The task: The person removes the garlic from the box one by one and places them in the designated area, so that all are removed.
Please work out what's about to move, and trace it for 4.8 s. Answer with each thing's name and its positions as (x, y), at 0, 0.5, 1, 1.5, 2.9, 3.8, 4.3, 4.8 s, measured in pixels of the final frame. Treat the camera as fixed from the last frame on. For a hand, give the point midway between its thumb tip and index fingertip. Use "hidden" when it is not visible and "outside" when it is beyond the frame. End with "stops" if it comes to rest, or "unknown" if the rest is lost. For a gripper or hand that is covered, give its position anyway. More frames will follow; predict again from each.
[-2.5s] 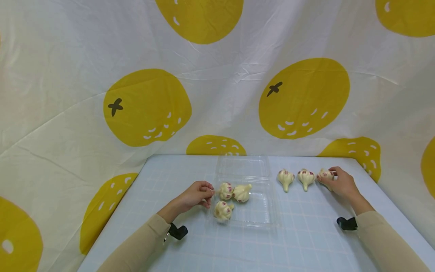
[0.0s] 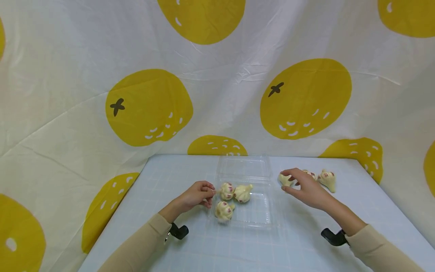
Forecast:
garlic bulb with purple marks: (243, 193) (243, 193) (243, 193) (242, 194) (256, 199) (267, 185) (278, 185) (287, 191)
right hand: (282, 183) (263, 190) (247, 192) (241, 195) (254, 202) (267, 184) (278, 184) (287, 190)

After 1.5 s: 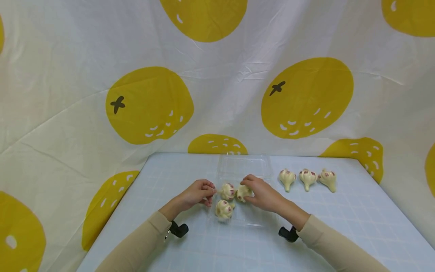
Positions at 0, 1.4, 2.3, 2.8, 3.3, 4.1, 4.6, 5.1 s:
garlic bulb with purple marks: (243, 193) (256, 198) (268, 184) (278, 185) (288, 191) (289, 201) stops
right hand: (241, 194) (254, 201) (267, 184) (279, 183) (288, 189) (290, 198) (289, 198) (293, 193)

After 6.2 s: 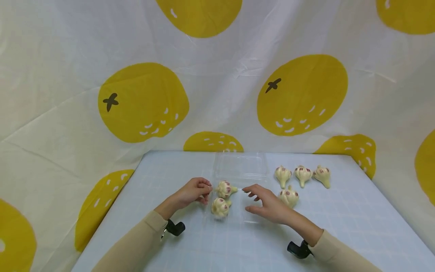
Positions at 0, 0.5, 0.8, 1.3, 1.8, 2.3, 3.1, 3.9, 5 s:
garlic bulb with purple marks: (220, 207) (220, 207) (220, 208) (220, 208) (223, 206) (231, 195) (256, 186) (277, 179) (308, 179)
right hand: (243, 202) (226, 206) (220, 208) (217, 209) (220, 205) (231, 195) (257, 186) (278, 178) (309, 176)

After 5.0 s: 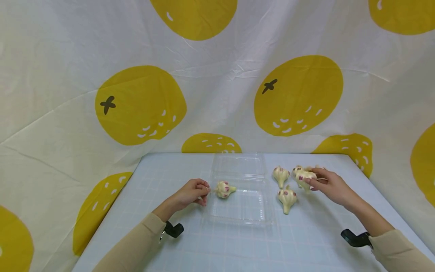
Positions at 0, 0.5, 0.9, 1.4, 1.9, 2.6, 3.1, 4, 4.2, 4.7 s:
garlic bulb with purple marks: (306, 179) (308, 186) (308, 193) (308, 196) stops
right hand: (307, 176) (311, 183) (310, 189) (310, 193) (309, 193) (316, 186) (300, 178) (255, 194) (246, 194) (225, 192)

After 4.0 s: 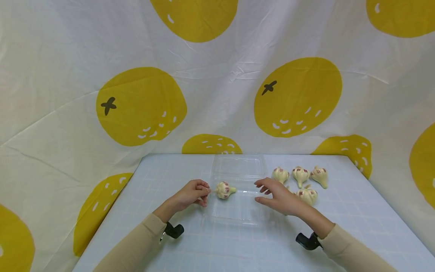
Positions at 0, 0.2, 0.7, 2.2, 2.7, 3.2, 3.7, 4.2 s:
garlic bulb with purple marks: (224, 190) (224, 190) (224, 190) (245, 189) (289, 180) (316, 178) (327, 191) (327, 195)
right hand: (255, 194) (246, 194) (225, 193) (244, 191) (291, 177) (319, 176) (332, 187) (330, 190)

